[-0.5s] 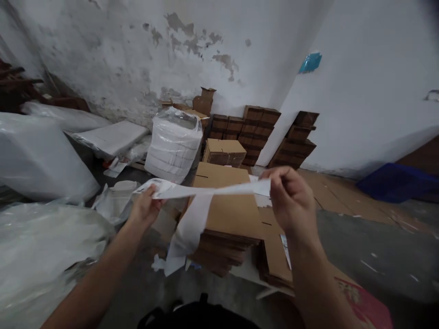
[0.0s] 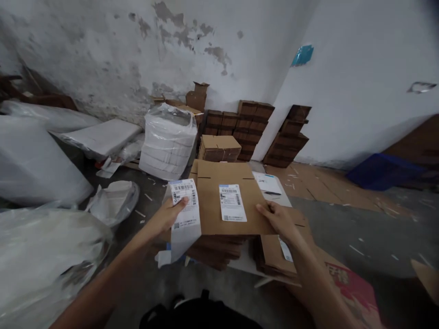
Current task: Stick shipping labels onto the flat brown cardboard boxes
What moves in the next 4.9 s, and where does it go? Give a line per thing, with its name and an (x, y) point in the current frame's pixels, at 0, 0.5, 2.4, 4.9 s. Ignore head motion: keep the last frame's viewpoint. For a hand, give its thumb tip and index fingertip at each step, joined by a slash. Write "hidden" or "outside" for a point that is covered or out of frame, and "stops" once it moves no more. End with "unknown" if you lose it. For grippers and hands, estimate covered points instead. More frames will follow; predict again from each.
strip of white shipping labels: (198, 213) (215, 223) (224, 211) (193, 207)
flat brown cardboard box: (226, 196) (283, 245) (283, 245) hidden
white shipping label: (232, 203) (293, 256) (293, 256) hidden
right hand: (261, 205)/(261, 206) (269, 220)/(272, 203) unknown

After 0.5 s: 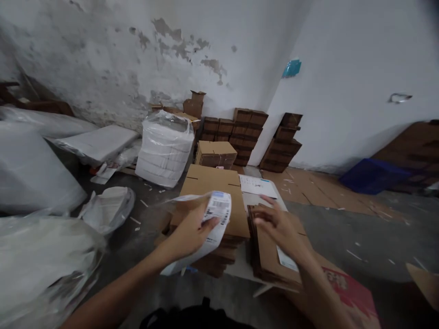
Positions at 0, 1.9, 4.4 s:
strip of white shipping labels: (209, 224) (218, 212) (189, 208)
left hand: (219, 217)/(223, 205) (219, 212)/(219, 204) (190, 193)/(188, 200)

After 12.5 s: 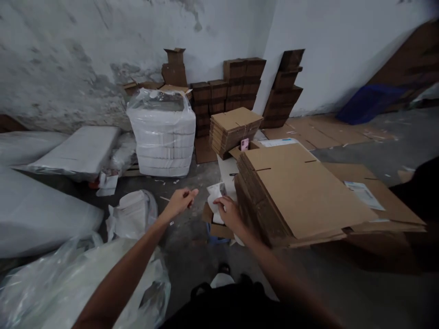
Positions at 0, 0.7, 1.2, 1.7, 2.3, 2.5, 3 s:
strip of white shipping labels: (217, 196) (206, 201) (193, 198) (209, 175) (299, 187) (359, 213) (354, 209)
left hand: (198, 191)/(194, 203) (193, 206)/(197, 205) (172, 207)/(173, 209) (198, 191)/(195, 188) (263, 175)/(279, 171) (313, 175)/(311, 162) (325, 188)/(313, 184)
right hand: (220, 205)/(213, 205) (228, 209)/(229, 211) (232, 199)/(232, 201) (223, 162)/(217, 169) (361, 200)/(341, 211) (398, 198)/(395, 218) (390, 203)/(375, 193)

